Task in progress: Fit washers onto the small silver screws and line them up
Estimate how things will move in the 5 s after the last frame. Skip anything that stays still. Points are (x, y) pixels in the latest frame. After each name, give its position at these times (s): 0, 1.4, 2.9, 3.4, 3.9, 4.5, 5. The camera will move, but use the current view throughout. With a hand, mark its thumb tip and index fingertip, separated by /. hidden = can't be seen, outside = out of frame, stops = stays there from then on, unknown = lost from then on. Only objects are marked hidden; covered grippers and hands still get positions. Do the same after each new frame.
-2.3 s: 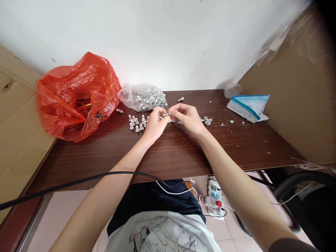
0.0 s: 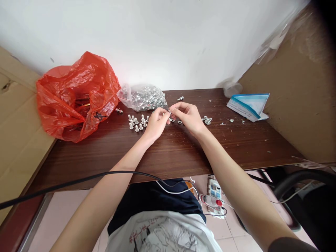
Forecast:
small silver lock washer: (170, 112) (169, 113) (168, 112) (169, 114) (195, 144) stops

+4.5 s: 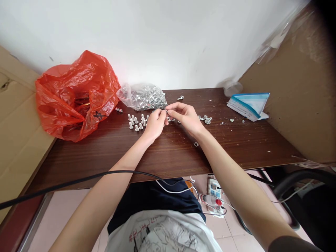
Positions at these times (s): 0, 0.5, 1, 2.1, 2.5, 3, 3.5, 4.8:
small silver screw: (165, 111) (165, 110) (167, 111) (166, 117) (150, 131) (132, 134) stops
flat silver washer: (167, 111) (167, 110) (168, 111) (212, 136) (195, 137) (163, 119) (161, 116) (167, 113)
left hand: (165, 110)/(166, 117) (166, 111)/(166, 117) (169, 112)/(170, 116) (167, 119)/(167, 119) (152, 131)/(153, 132) (133, 134)/(134, 134) (132, 133)/(134, 132) (111, 135)/(107, 134)
right hand: (167, 112)/(166, 110) (166, 113)/(167, 109) (168, 113)/(169, 108) (216, 133)/(213, 132) (195, 137)/(195, 137) (165, 120)/(161, 118) (166, 121)/(161, 121) (204, 131)/(201, 134)

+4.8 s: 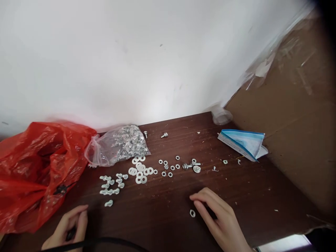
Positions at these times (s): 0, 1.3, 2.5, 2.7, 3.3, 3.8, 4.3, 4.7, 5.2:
small silver lock washer: (193, 213) (174, 179) hidden hidden hidden hidden hidden hidden hidden
left hand: (85, 211)/(82, 205) (90, 215)/(95, 206) (84, 225)/(91, 215) (84, 226)/(91, 215) (84, 227)/(92, 217) (85, 230)/(93, 220) (129, 228)/(139, 220) (138, 172)/(139, 167) (134, 173)/(133, 158)
right hand: (196, 202)/(191, 205) (175, 205)/(172, 198) (165, 170)/(163, 167) (167, 171)/(162, 168) (159, 177)/(156, 170) (160, 183)/(156, 178) (149, 221)/(146, 205) (141, 184)/(138, 172) (142, 168)/(140, 166)

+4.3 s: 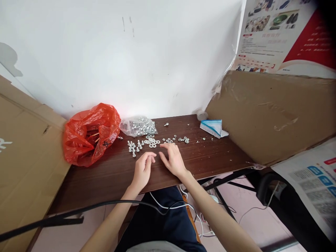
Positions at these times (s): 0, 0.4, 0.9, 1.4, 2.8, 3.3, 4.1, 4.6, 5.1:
silver screw with washers: hidden hidden (154, 128) (154, 132) (155, 137) stops
left hand: (150, 155)/(155, 156) (156, 128)/(157, 126) (154, 129)/(153, 123) (155, 136)/(154, 131) (156, 138)/(156, 142) (156, 138)/(157, 137) stops
right hand: (161, 153)/(159, 147) (156, 137)/(154, 133) (157, 130)/(155, 130) (158, 131)/(156, 134) (156, 131)/(161, 141) (158, 129)/(160, 140) (158, 129)/(160, 140) (158, 128)/(161, 139) (156, 129)/(158, 140)

